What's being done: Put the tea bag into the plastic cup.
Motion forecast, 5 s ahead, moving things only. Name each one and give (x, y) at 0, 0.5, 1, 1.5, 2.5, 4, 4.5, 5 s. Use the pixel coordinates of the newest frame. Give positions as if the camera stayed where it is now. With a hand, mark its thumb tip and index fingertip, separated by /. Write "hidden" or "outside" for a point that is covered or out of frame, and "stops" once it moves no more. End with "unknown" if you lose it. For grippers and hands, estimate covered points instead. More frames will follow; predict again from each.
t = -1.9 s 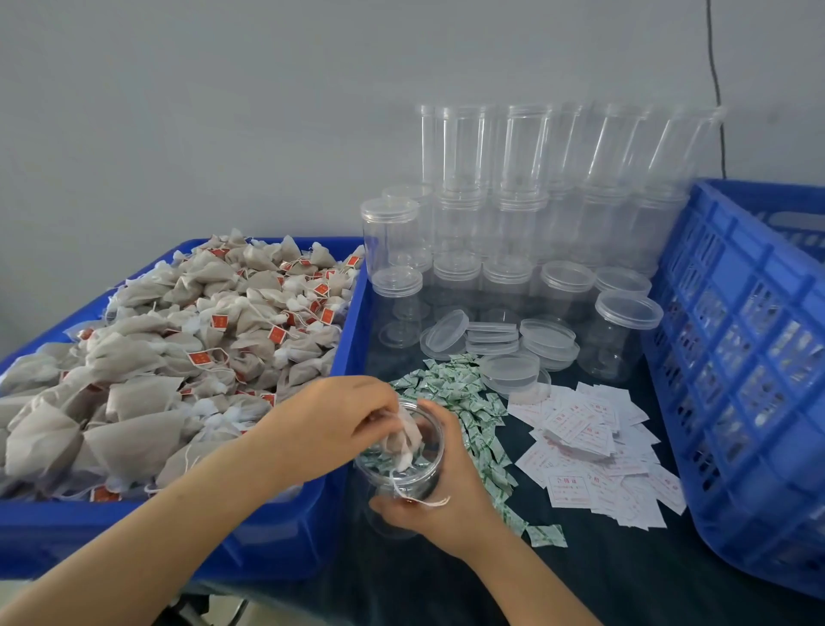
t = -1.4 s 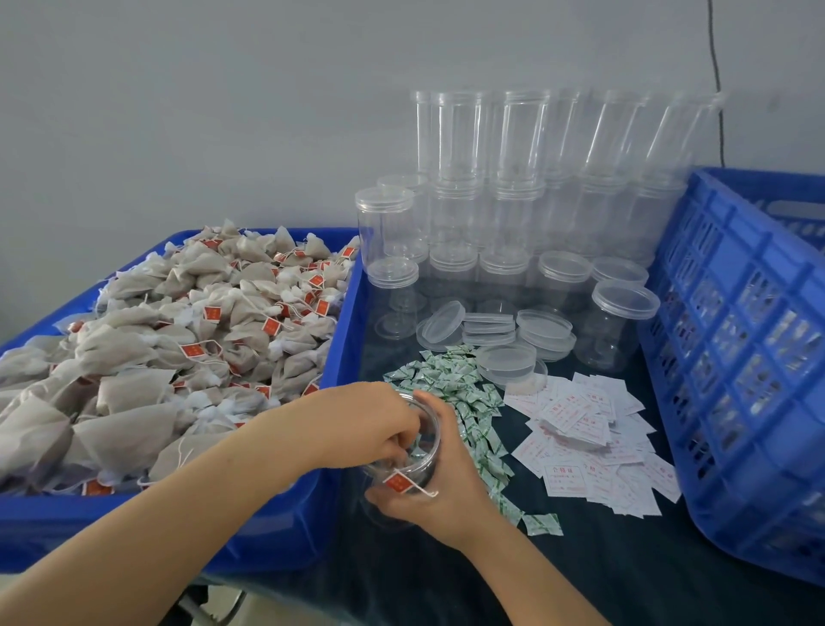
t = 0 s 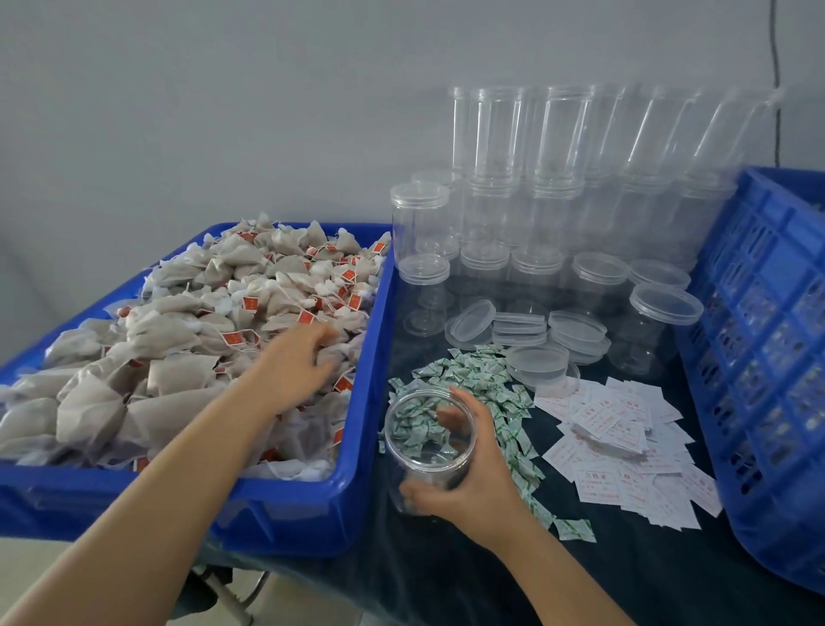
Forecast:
tea bag with red tag: hidden hidden hidden (322, 301) (435, 421) hidden hidden (442, 459)
left hand: (342, 356)/(342, 327) (350, 377)/(354, 346) (319, 330)/(319, 336) (336, 285)/(334, 298) (447, 416)/(442, 407) unknown

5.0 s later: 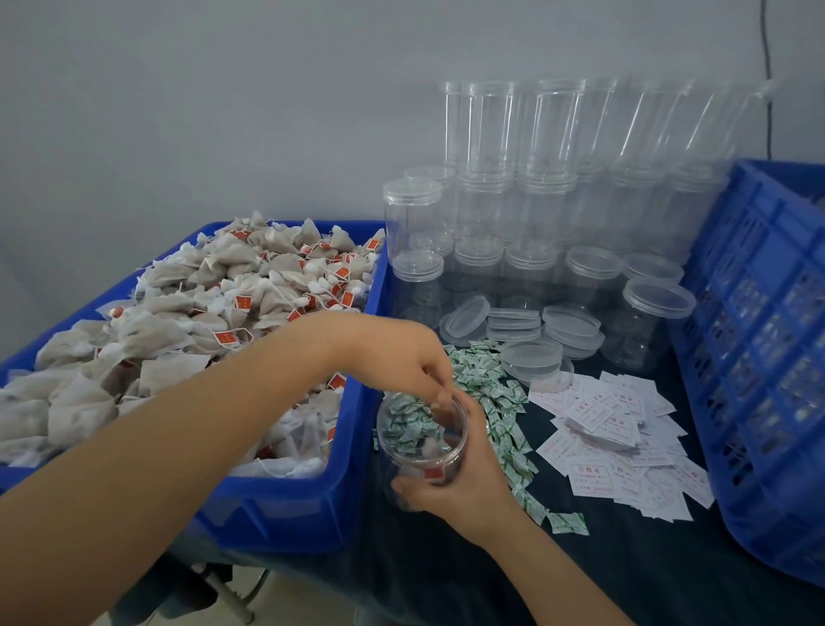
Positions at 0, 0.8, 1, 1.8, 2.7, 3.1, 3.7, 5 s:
tea bag with red tag: hidden hidden hidden (319, 338) (332, 282) (391, 316) (419, 409) hidden
left hand: (448, 397)/(447, 407) (327, 347)/(323, 324) (336, 361)/(322, 346) (331, 337)/(312, 351) (324, 281)/(328, 276) (373, 315)/(386, 295) (414, 400)/(428, 401) unknown

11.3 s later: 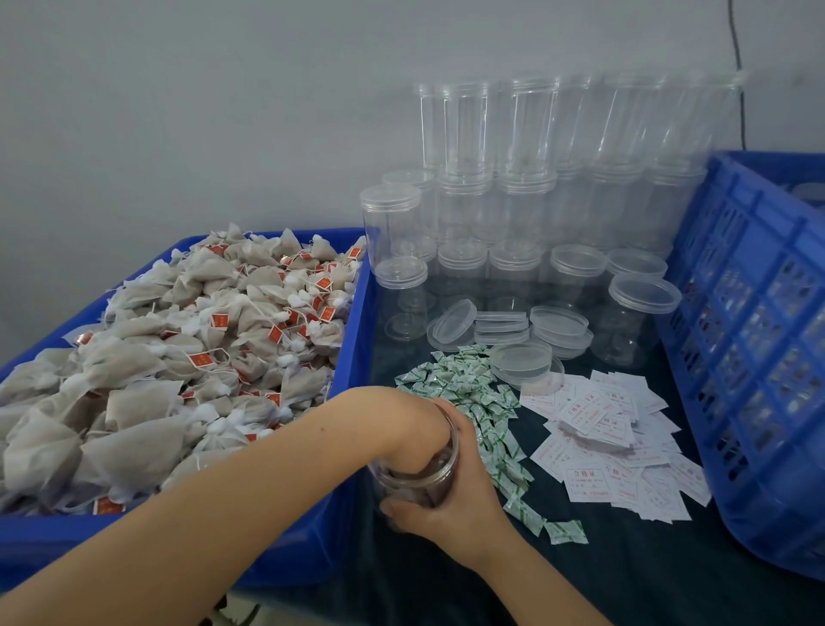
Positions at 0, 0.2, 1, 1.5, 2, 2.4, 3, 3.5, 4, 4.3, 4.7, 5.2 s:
tea bag with red tag: hidden hidden hidden hidden hidden hidden (277, 331) (357, 327) (405, 416) (416, 446) (425, 463) (422, 462)
left hand: (423, 456)/(428, 442) (426, 452)/(421, 463) (285, 361)/(268, 339) (235, 369)/(233, 356) (229, 366)/(232, 355) (234, 351)/(234, 344) (269, 317)/(264, 328) (343, 311)/(339, 316) (404, 400)/(395, 401) (412, 428)/(402, 428) (419, 444)/(422, 447) (441, 460)/(437, 477)

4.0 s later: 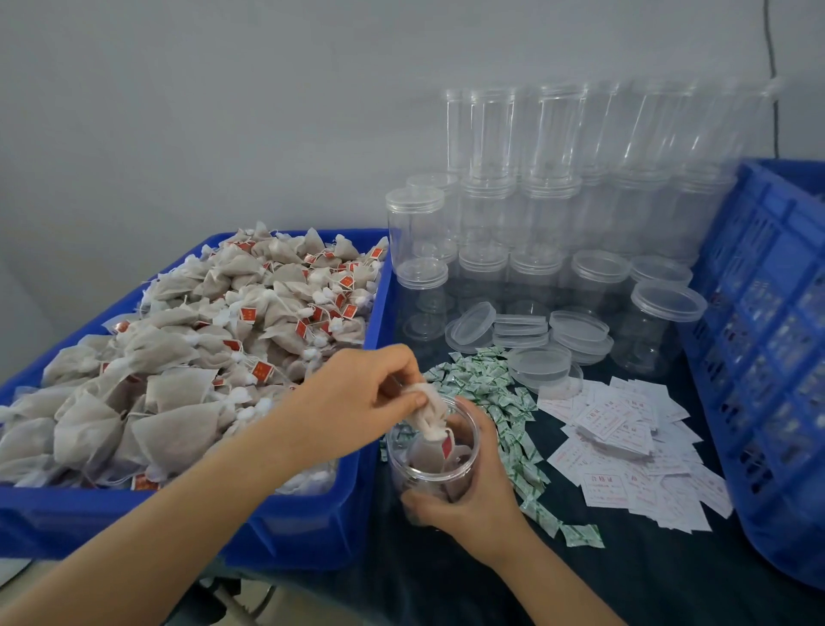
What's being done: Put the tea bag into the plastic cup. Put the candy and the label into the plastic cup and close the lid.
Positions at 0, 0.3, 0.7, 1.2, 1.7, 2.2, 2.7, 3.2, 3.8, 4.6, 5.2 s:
tea bag with red tag: (428, 410) (437, 441) (445, 458) (441, 458) (438, 457) (443, 455) (440, 456) (438, 457) (440, 459) hidden hidden
small green candy packet: hidden hidden hidden hidden hidden hidden hidden hidden (448, 362) (438, 453) (441, 457)
left hand: (427, 395)/(418, 396) (434, 424)/(424, 423) (439, 440)/(441, 443) (460, 456)/(456, 473) (491, 342)/(492, 351) (494, 397)/(493, 376) (482, 380)/(481, 374) (475, 382)/(470, 369) (470, 354)/(459, 335) (455, 431)/(445, 422) (551, 363)/(540, 359)

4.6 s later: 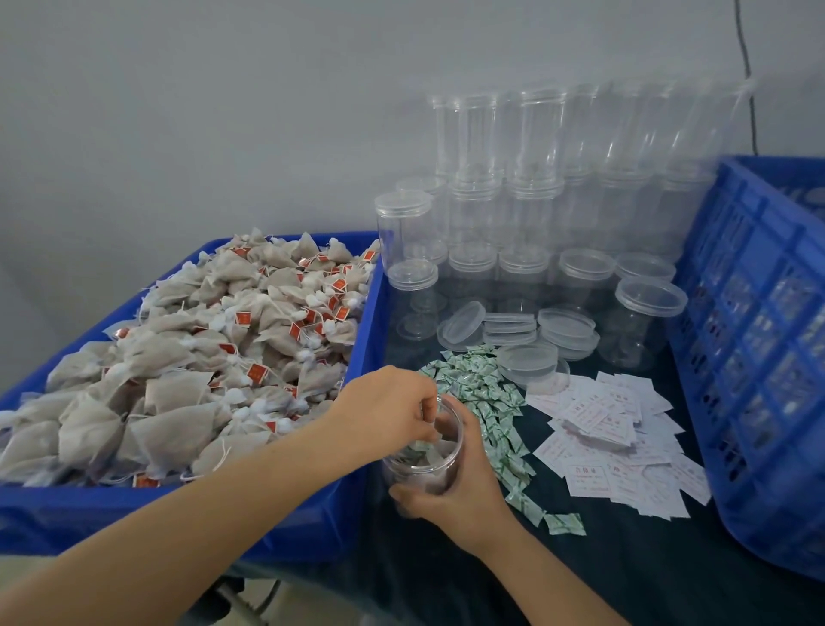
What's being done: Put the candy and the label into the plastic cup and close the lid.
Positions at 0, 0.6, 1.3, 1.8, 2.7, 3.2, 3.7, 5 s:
clear plastic cup: (421, 454) (419, 451) (627, 474) (631, 477) (627, 480) (630, 480) (632, 478) outside
small green candy packet: (424, 448) (427, 451) (633, 478) (631, 474) hidden hidden hidden hidden
white paper label with red print: hidden hidden hidden (586, 399) (643, 461) (643, 464) (642, 463) outside
left hand: (440, 427)/(430, 418) (530, 360)/(520, 356) (589, 410)/(559, 405) (577, 398)/(573, 396) (647, 446)/(649, 439) (652, 447)/(651, 442) (657, 412)/(645, 401) (642, 439)/(599, 363)
right hand: (385, 497)/(428, 397) (386, 497)/(434, 397) (587, 531)/(637, 419) (593, 526)/(642, 424) (595, 515)/(643, 418) (602, 516)/(641, 414) (610, 518)/(644, 414) outside

